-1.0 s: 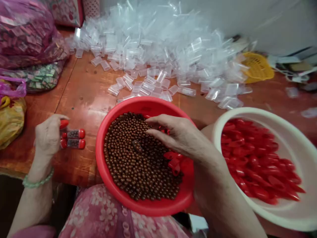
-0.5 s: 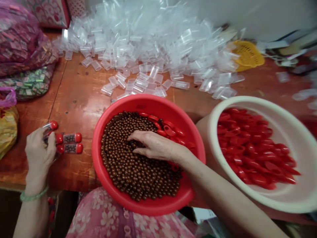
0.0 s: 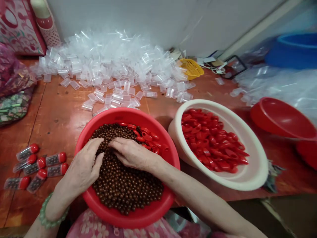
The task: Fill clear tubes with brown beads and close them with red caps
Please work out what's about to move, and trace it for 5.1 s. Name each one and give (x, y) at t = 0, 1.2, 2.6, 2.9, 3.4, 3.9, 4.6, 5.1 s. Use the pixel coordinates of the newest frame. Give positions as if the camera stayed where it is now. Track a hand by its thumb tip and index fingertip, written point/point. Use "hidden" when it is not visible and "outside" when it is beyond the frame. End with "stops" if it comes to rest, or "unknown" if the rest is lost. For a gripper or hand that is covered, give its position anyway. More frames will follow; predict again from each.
clear plastic tube: (109, 147) (106, 148) (109, 145) (109, 143) (110, 141) (106, 141) (103, 141) (106, 142)
red cap: hidden (117, 130) (122, 129) (122, 128) (123, 125) (111, 122) (106, 130) (109, 128)
left hand: (102, 153)/(105, 139) (115, 156)/(116, 151) (116, 151)/(119, 143) (118, 150)/(120, 142) (119, 150)/(120, 137) (115, 152)/(117, 140) (114, 146)/(114, 144) (108, 156)/(117, 141)
right hand: (116, 150)/(109, 149) (120, 137)/(114, 125) (121, 131)/(123, 125) (122, 130)/(124, 124) (123, 129)/(128, 122) (112, 125)/(114, 119) (107, 133)/(108, 127) (109, 129)/(111, 124)

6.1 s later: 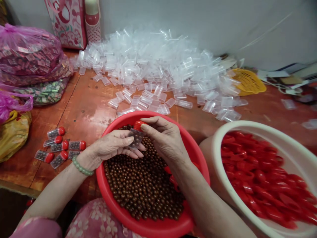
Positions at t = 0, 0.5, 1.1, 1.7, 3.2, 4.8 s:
clear plastic tube: (135, 138) (142, 140) (141, 138) (139, 136) (126, 133) (122, 145)
red cap: (139, 125) (147, 127) (146, 125) (144, 124) (132, 128) (130, 135)
left hand: (138, 140)/(143, 143) (139, 142)/(144, 143) (138, 141)/(144, 143) (138, 140)/(143, 141) (136, 138)/(137, 140) (120, 120)/(129, 128)
right hand: (141, 126)/(142, 122) (144, 128)/(144, 124) (145, 127)/(145, 124) (144, 126)/(145, 122) (133, 138)/(132, 130) (134, 141)/(141, 120)

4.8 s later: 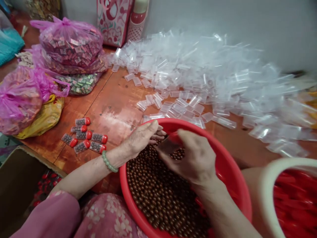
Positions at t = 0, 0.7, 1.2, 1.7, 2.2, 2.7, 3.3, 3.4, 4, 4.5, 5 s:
clear plastic tube: (167, 145) (163, 143) (88, 129) hidden hidden hidden (93, 135) stops
red cap: (175, 138) (166, 131) (93, 128) hidden hidden hidden (93, 128) stops
clear plastic tube: hidden hidden hidden hidden hidden (140, 115) hidden hidden hidden (174, 153) (172, 147)
clear plastic tube: hidden hidden hidden (144, 101) (169, 101) (169, 147) (167, 151) (167, 153) (174, 169) (171, 164) hidden
left hand: (157, 120)/(165, 131) (170, 133)/(174, 134) (91, 130)/(92, 123) (102, 130)/(102, 124) (141, 110)/(145, 107) (137, 110)/(140, 104) (159, 146)/(167, 153) (154, 148)/(151, 152) (145, 171)/(152, 175) (175, 165)/(184, 146) (180, 152)/(180, 143)
right hand: (167, 145)/(187, 125) (149, 150)/(166, 120) (180, 127)/(175, 123) (138, 104)/(139, 100) (157, 107)/(157, 108) (163, 140)/(157, 138) (163, 155)/(156, 147) (164, 158)/(158, 152) (172, 180)/(166, 175) (166, 170)/(159, 168) (169, 169)/(162, 169)

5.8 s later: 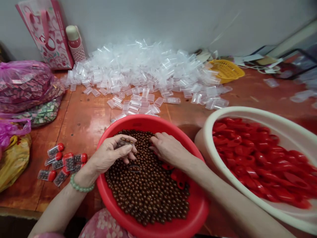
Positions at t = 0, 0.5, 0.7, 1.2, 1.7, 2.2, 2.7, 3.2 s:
clear plastic tube: (124, 143) (127, 145) (125, 145) (127, 146) (130, 145) (129, 146) (130, 146) (126, 147)
red cap: hidden (157, 137) (150, 143) (139, 147) (148, 141) (142, 137) (132, 134) (128, 137)
left hand: (136, 147)/(137, 142) (139, 151)/(136, 146) (143, 152)/(136, 148) (144, 154)/(135, 147) (145, 152)/(139, 147) (142, 153)/(139, 147) (141, 157)/(139, 151) (138, 153)/(135, 151)
right hand: (153, 145)/(154, 146) (153, 140)/(151, 135) (157, 133)/(156, 127) (146, 149)/(140, 143) (149, 144)/(140, 136) (141, 138)/(136, 131) (131, 138)/(133, 132) (131, 141)/(129, 137)

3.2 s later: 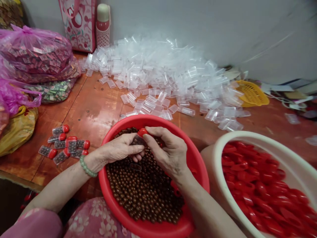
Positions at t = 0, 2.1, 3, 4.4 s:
clear plastic tube: (138, 141) (128, 161) hidden (78, 153)
red cap: (143, 132) (143, 161) (104, 164) (87, 154)
clear plastic tube: (136, 168) hidden (135, 161) (139, 154)
left hand: (152, 149)/(145, 148) (139, 132)/(138, 150) (122, 164)/(123, 146) (144, 159)/(149, 155)
right hand: (145, 137)/(144, 132) (128, 158)/(133, 133) (138, 165)/(135, 166) (156, 150)/(150, 144)

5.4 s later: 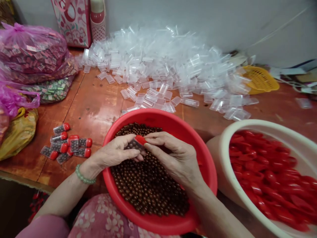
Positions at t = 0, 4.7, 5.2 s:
clear plastic tube: (135, 145) (113, 139) (113, 129)
red cap: (140, 139) (109, 124) (110, 116)
left hand: (144, 155)/(146, 150) (97, 115)/(123, 123) (101, 109)/(122, 114)
right hand: (146, 145)/(145, 145) (135, 153)/(137, 134) (135, 143)/(134, 139)

